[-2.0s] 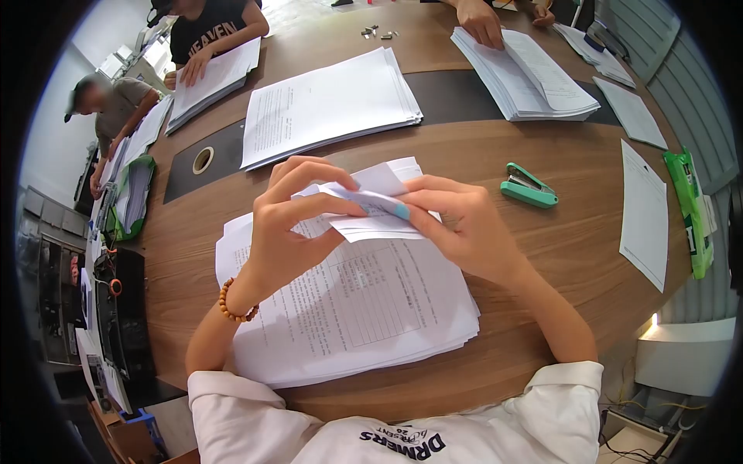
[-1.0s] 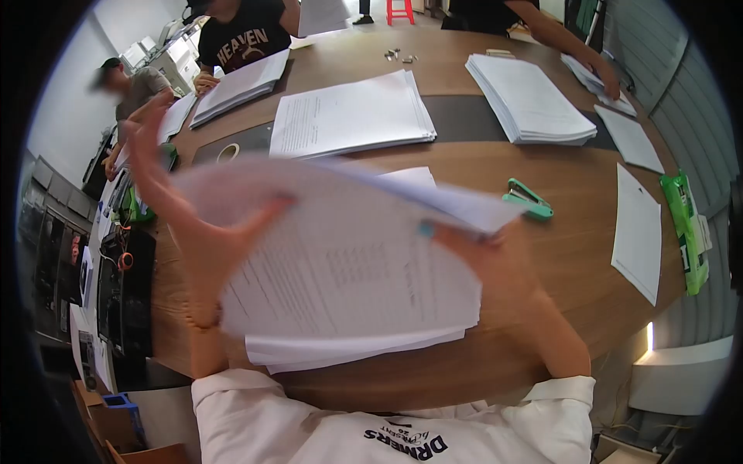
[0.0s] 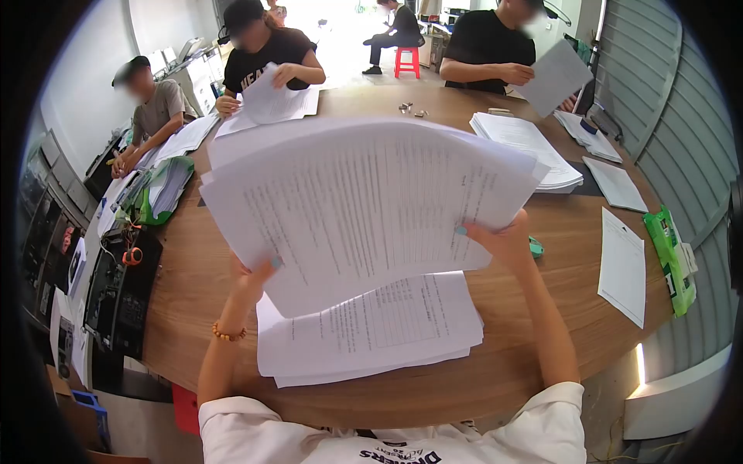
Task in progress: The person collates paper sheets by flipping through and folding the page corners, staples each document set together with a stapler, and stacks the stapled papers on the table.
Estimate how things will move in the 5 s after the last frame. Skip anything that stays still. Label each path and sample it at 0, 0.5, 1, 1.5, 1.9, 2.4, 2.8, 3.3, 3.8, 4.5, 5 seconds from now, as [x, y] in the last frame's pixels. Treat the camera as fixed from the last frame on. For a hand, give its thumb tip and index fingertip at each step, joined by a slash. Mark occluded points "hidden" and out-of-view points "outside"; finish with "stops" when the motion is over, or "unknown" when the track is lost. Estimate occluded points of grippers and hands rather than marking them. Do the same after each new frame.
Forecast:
green stapler: [535, 247] [535, 247] [535, 247] [535, 247] [535, 247] [535, 247] [535, 247] [535, 247] [535, 247] [474, 220] [450, 220]
set of printed sheets: [366, 209] [365, 195] [365, 201] [358, 196] [349, 269] [378, 276] [381, 302] stops
left hand: [272, 250]/[272, 236] [293, 260]/[293, 248] [292, 264]/[293, 255] [283, 293]/[278, 270] [327, 203]/[334, 164] [397, 188]/[402, 176] [407, 214]/[408, 207] [409, 219]/[415, 206] [407, 217]/[410, 213] [408, 220]/[412, 214] [409, 223]/[415, 214]
right hand: [464, 225]/[468, 206] [447, 242]/[448, 224] [444, 243]/[446, 235] [446, 251]/[445, 259] [435, 289]/[436, 299] [452, 290]/[456, 303] [463, 226]/[458, 200] [440, 215]/[431, 199] [427, 213]/[424, 204] [479, 236]/[475, 210] [459, 234]/[448, 210]

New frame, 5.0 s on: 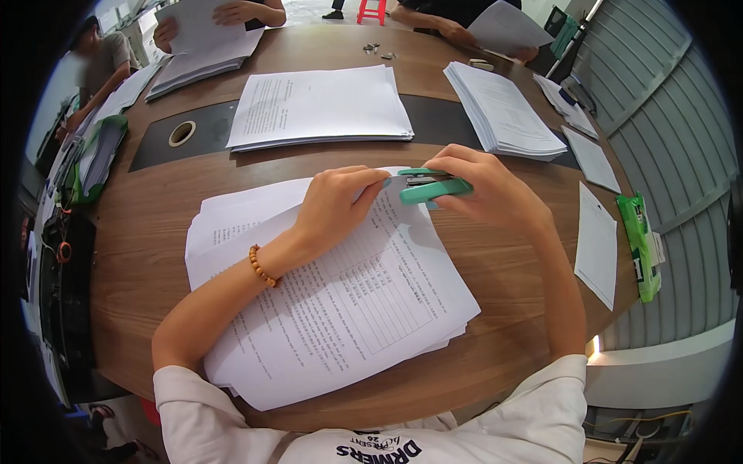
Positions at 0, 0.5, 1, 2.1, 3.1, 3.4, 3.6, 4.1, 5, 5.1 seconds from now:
green stapler: [433, 186] [430, 182] [434, 192] [485, 203] [485, 203] [485, 203] [485, 203] [475, 202] [521, 196] [521, 196]
set of printed sheets: [337, 290] [335, 292] [337, 289] [340, 171] [359, 39] [309, 105] [310, 101] [323, 102] stops
left hand: [377, 185]/[385, 173] [389, 195]/[396, 174] [392, 213]/[399, 178] [204, 61]/[209, 55] [200, 138]/[203, 136] [203, 140]/[205, 140] [204, 141]/[206, 140] [206, 118]/[212, 112] [379, 241]/[383, 193] [384, 241]/[381, 193]
right hand: [442, 203]/[430, 172] [435, 197]/[428, 171] [439, 205]/[432, 177] [416, 337]/[380, 192] [324, 74]/[303, 49] [277, 148]/[287, 114] [296, 108]/[298, 84] [467, 206]/[461, 196] [414, 233]/[430, 194] [413, 235]/[426, 197]

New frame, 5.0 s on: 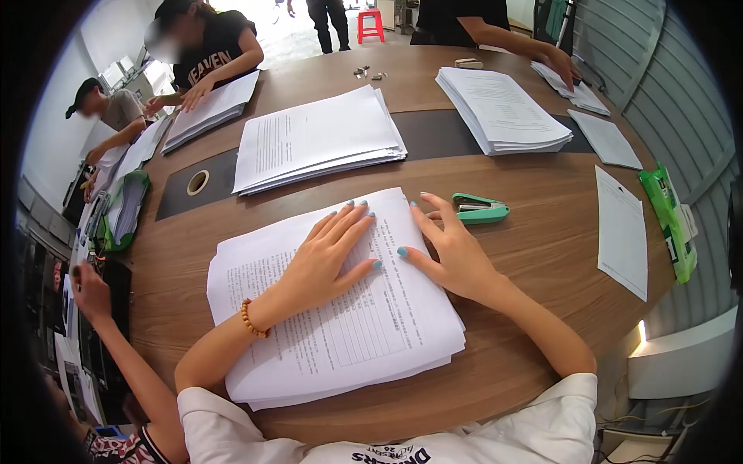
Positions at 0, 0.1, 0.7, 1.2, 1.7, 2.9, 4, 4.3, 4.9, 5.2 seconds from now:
left hand: [371, 264]/[370, 218] [374, 265]/[368, 218] [375, 266]/[368, 219] [368, 262]/[357, 202] [357, 264]/[356, 256] [356, 258]/[341, 240] [361, 266]/[357, 252] [362, 275]/[352, 253] [363, 279]/[355, 266] [364, 281]/[354, 266]
right hand: [406, 253]/[419, 211] [405, 255]/[416, 215] [408, 248]/[409, 213] [406, 239]/[406, 228] [410, 202]/[407, 201] [407, 193]/[393, 190] [392, 197]/[387, 204] [418, 180]/[409, 185] [397, 218]/[394, 193] [396, 216]/[392, 194]

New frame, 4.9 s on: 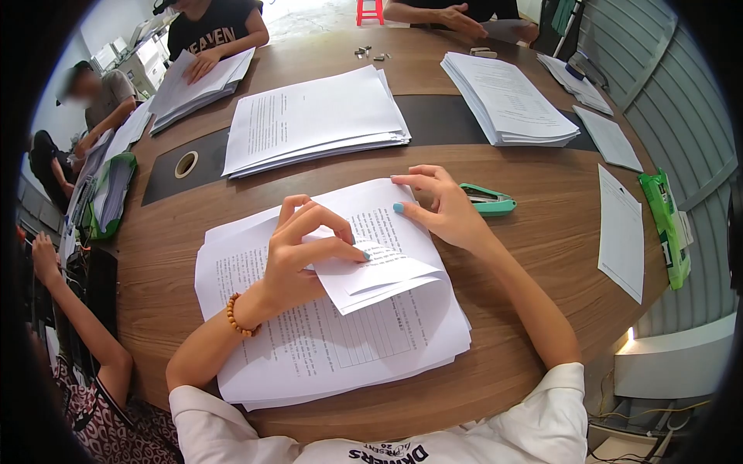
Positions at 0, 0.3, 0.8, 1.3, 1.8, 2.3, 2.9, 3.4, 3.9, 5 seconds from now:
set of printed sheets: [337, 296] [338, 296] [337, 296] [335, 295] [335, 294] [340, 295] [339, 296] [339, 297] [340, 296] [339, 141]
left hand: [367, 275]/[359, 262] [368, 278]/[358, 261] [367, 276]/[360, 263] [365, 271]/[357, 257] [365, 267]/[359, 250] [348, 291]/[345, 292] [349, 282]/[336, 283] [355, 286]/[351, 282] [355, 282]/[352, 281] [167, 205]/[164, 145]
right hand: [402, 208]/[399, 181] [401, 206]/[399, 182] [396, 197]/[399, 182] [395, 192]/[390, 195] [393, 191]/[385, 203] [397, 180]/[394, 186] [419, 169]/[410, 163] [416, 191]/[410, 182] [406, 180]/[408, 178] [477, 140]/[466, 139]

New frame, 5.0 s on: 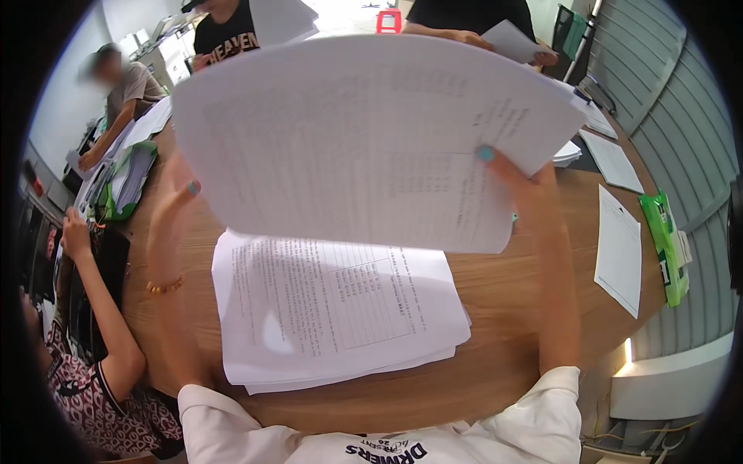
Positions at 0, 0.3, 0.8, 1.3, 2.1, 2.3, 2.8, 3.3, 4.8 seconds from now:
green stapler: [514, 218] [514, 218] [514, 218] [514, 218] [514, 218] [514, 218] [514, 218] [514, 218] [463, 209]
set of printed sheets: [366, 145] [357, 117] [321, 123] [316, 144] [336, 139] [332, 142] [335, 270] [347, 282] [348, 305]
left hand: [202, 186]/[201, 133] [257, 175]/[253, 165] [198, 240]/[184, 209] [214, 218]/[212, 195] [248, 221]/[252, 214] [223, 223]/[223, 209] [273, 193]/[263, 140] [377, 188]/[382, 176] [382, 209]/[384, 203]
right hand: [480, 151]/[472, 151] [471, 156]/[469, 147] [465, 170]/[472, 143] [421, 200]/[420, 175] [416, 192]/[418, 177] [423, 187]/[425, 180] [415, 269]/[410, 255] [444, 202]/[444, 170] [459, 233]/[462, 190]

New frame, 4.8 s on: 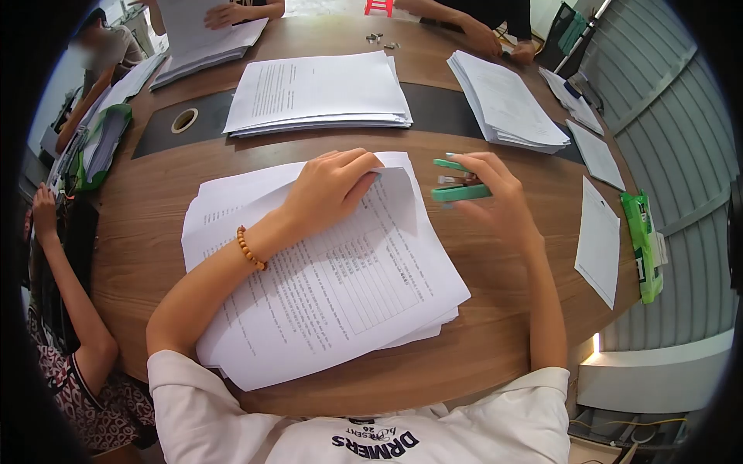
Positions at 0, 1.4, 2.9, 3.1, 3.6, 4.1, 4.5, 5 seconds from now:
green stapler: [461, 182] [413, 185] [472, 198] stops
set of printed sheets: [331, 278] [325, 278] [458, 6] [344, 3] [323, 48] [309, 87] [321, 88] [321, 88]
left hand: [372, 176]/[374, 170] [384, 200]/[391, 171] [176, 127]/[184, 123] [189, 125]/[195, 119] [216, 124]/[212, 114] [237, 125]/[228, 111] [196, 93]/[200, 79] [378, 228]/[368, 162]
right hand: [452, 207]/[459, 163] [405, 201]/[421, 176] outside [336, 37]/[309, 20] unknown

